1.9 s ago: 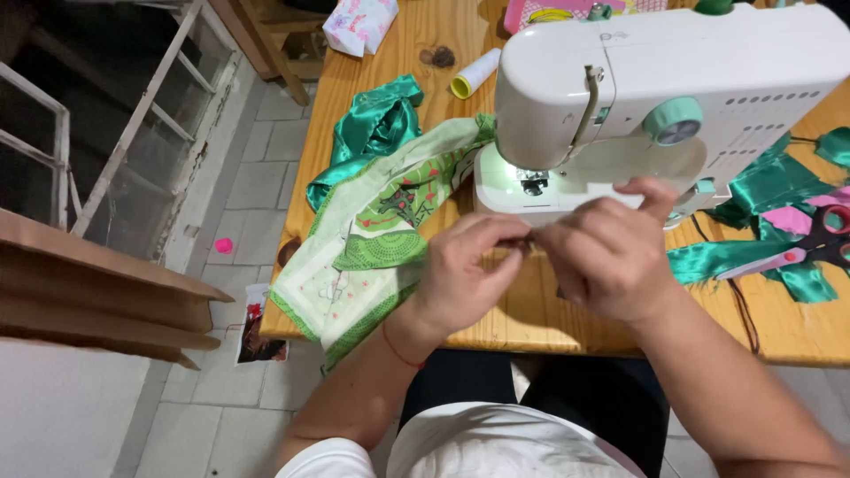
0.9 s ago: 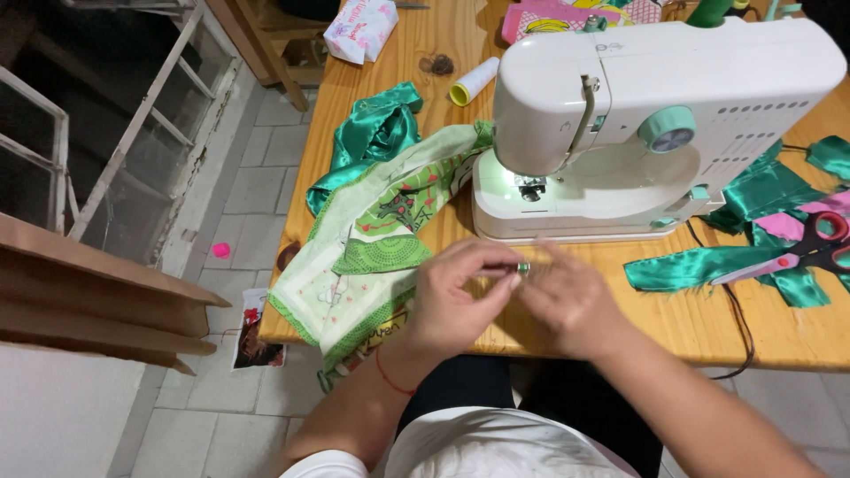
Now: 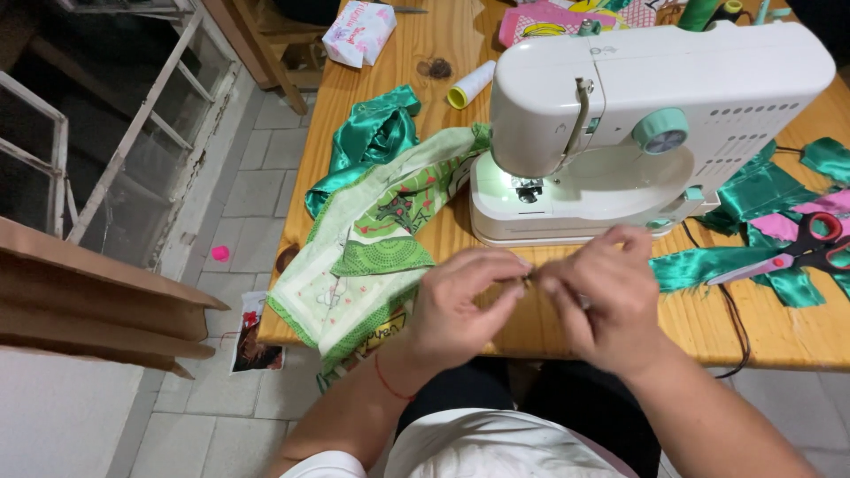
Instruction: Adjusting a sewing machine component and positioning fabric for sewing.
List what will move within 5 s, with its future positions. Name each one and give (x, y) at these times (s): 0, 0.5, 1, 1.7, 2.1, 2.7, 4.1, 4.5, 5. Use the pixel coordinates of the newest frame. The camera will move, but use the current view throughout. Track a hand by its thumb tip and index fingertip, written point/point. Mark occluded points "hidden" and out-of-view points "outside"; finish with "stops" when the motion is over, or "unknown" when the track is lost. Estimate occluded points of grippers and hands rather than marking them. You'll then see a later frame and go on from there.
small metal bobbin with green thread: (529, 278) (543, 272) (533, 254) (538, 262) (520, 234) (509, 293) (534, 266) (538, 270) (541, 271)
left hand: (524, 283)/(529, 271) (536, 280)/(542, 264) (531, 269)/(531, 246) (531, 268)/(537, 251) (514, 245)/(519, 226) (503, 302)/(506, 281) (529, 271)/(536, 260) (533, 281)/(540, 268) (537, 280)/(539, 261)
right hand: (545, 280)/(540, 285) (550, 242)/(547, 250) (537, 243)/(535, 246) (552, 231)/(550, 239) (541, 230)/(537, 242) (515, 283)/(507, 280) (553, 269)/(550, 269) (552, 261)/(549, 266) (546, 244)/(545, 252)

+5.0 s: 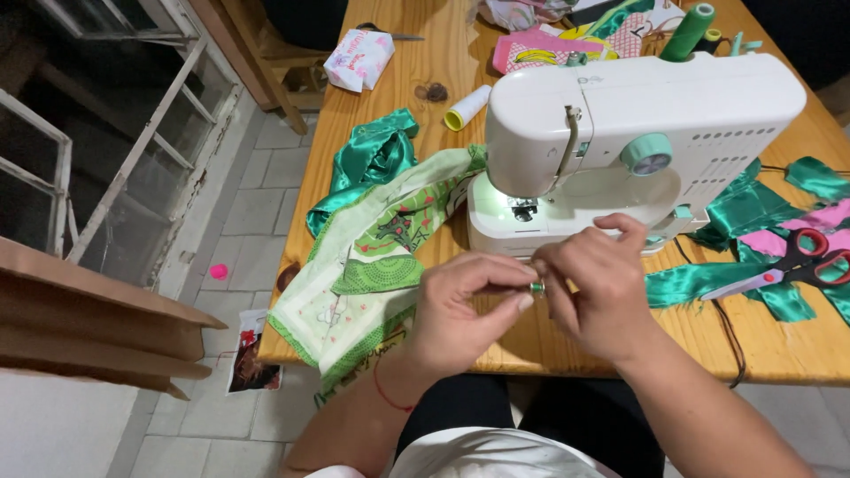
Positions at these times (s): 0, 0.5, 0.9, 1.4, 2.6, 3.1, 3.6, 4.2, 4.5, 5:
small metal bobbin with green thread: (537, 287) (527, 270) (520, 256) (519, 316) (537, 294) (541, 296) (534, 301) (523, 258) (536, 279) (521, 271)
left hand: (533, 295)/(534, 277) (522, 281)/(520, 260) (511, 266)/(515, 249) (513, 324)/(517, 300) (528, 299)/(534, 287) (535, 303)/(540, 290) (526, 305)/(533, 293) (517, 268)/(517, 251) (533, 289)/(531, 269) (517, 282)/(515, 262)
right hand: (541, 259)/(540, 268) (535, 249)/(527, 252) (544, 247)/(537, 257) (530, 243)/(520, 236) (547, 271)/(545, 270) (542, 258)/(538, 267) (549, 261)/(541, 267) (535, 264)/(542, 278) (547, 238)/(542, 251) (524, 279)/(526, 278)

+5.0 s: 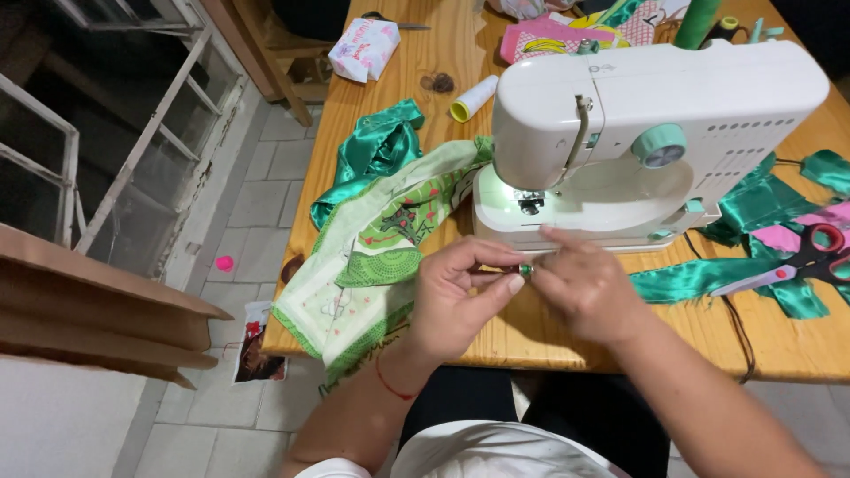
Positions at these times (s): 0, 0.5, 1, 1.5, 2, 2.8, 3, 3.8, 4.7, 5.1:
small metal bobbin with green thread: (526, 270) (542, 307) (551, 306) (552, 300) (535, 275) (542, 284) (527, 269) (514, 251) (526, 271) (526, 269)
left hand: (522, 281)/(520, 260) (537, 314)/(538, 305) (547, 311)/(547, 302) (544, 303)/(551, 294) (527, 288)/(532, 274) (537, 294)/(538, 279) (521, 282)/(521, 260) (507, 257)/(508, 242) (522, 278)/(522, 261) (524, 279)/(523, 258)
right hand: (529, 278)/(531, 277) (567, 292)/(553, 302) (568, 276)/(556, 287) (557, 265)/(556, 271) (540, 282)/(548, 297) (556, 248)/(550, 261) (543, 245)/(532, 244) (538, 306)/(545, 316) (538, 265)/(543, 282) (539, 261)/(545, 275)

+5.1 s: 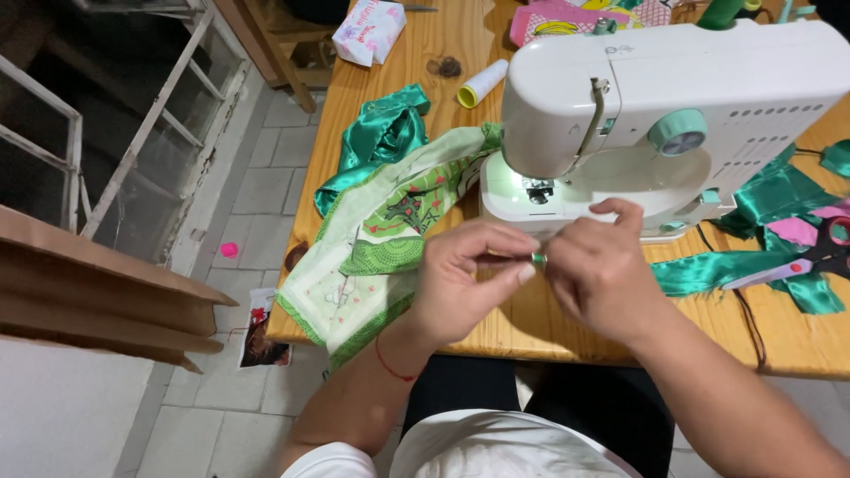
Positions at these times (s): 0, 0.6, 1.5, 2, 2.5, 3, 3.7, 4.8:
small metal bobbin with green thread: (538, 259) (541, 255) (539, 280) (526, 296) (546, 274) (560, 277) (532, 244) (542, 299)
left hand: (536, 269)/(535, 247) (534, 264)/(539, 249) (532, 292)/(535, 270) (519, 303)/(524, 294) (541, 280)/(545, 271) (553, 283)/(561, 269) (528, 253)/(534, 240) (533, 304)/(542, 293)
right hand: (551, 251)/(556, 265) (562, 237)/(564, 249) (553, 273)/(538, 270) (533, 325)/(528, 322) (564, 279)/(560, 280) (560, 240)/(559, 250) (555, 236)/(554, 248) (559, 267)/(552, 272)

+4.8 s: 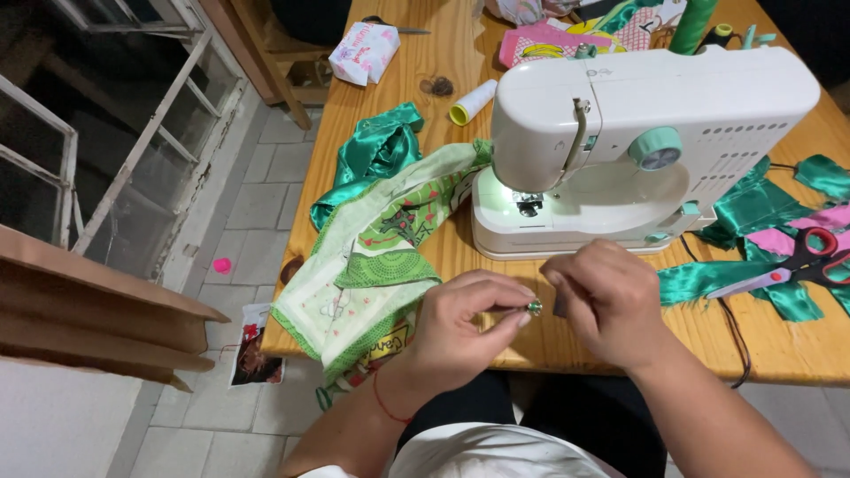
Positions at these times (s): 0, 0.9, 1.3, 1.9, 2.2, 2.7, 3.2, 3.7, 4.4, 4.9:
small metal bobbin with green thread: (534, 307) (540, 299) (540, 296) (532, 272) (525, 259) (523, 255) (521, 266) (522, 283) (530, 263) (518, 240)
left hand: (526, 312)/(534, 301) (532, 303)/(540, 295) (537, 302)/(538, 292) (530, 282)/(531, 267) (519, 269)/(521, 253) (514, 265)/(520, 249) (514, 277)/(519, 259) (514, 293)/(525, 277) (525, 275)/(528, 256) (508, 250)/(517, 234)
right hand: (550, 276)/(543, 281) (548, 273)/(547, 278) (552, 272)/(550, 272) (541, 254)/(534, 255) (539, 262)/(544, 271) (541, 245)/(537, 252) (534, 237)/(530, 240) (538, 283)/(535, 279) (537, 260)/(544, 279) (531, 258)/(530, 271)

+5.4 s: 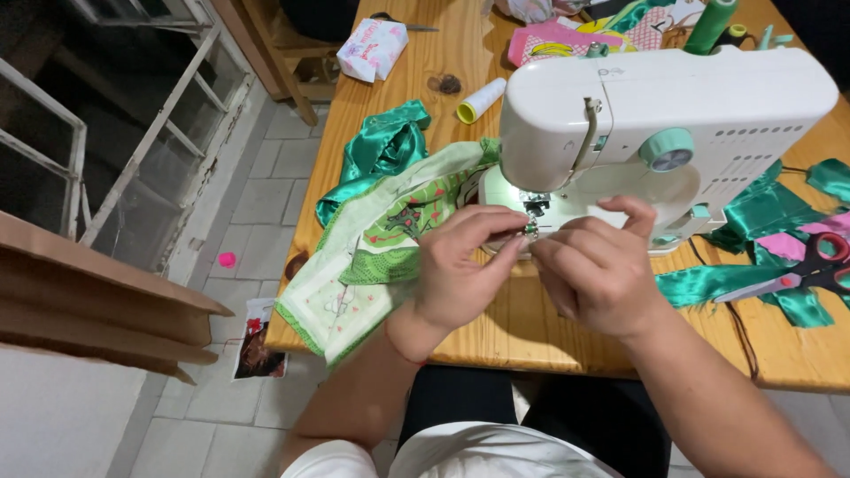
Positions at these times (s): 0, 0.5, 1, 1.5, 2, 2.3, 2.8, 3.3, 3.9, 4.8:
small metal bobbin with green thread: (531, 227) (528, 224) (529, 238) (531, 287) (525, 290) (540, 259) (528, 233) (530, 237) (543, 266) (519, 221)
left hand: (522, 236)/(526, 222) (521, 233)/(524, 212) (519, 247)/(528, 229) (524, 298)/(526, 272) (521, 299)/(525, 284) (535, 272)/(540, 250) (516, 245)/(526, 225) (522, 245)/(529, 228) (536, 277)/(543, 254) (514, 233)/(515, 211)
right hand: (546, 243)/(537, 256) (548, 227)/(541, 240) (552, 219)/(544, 227) (535, 248)/(520, 247) (542, 309)/(534, 316) (539, 258)/(535, 263) (532, 268)/(531, 273) (542, 259)/(541, 264) (557, 236)/(550, 242) (533, 236)/(531, 243)

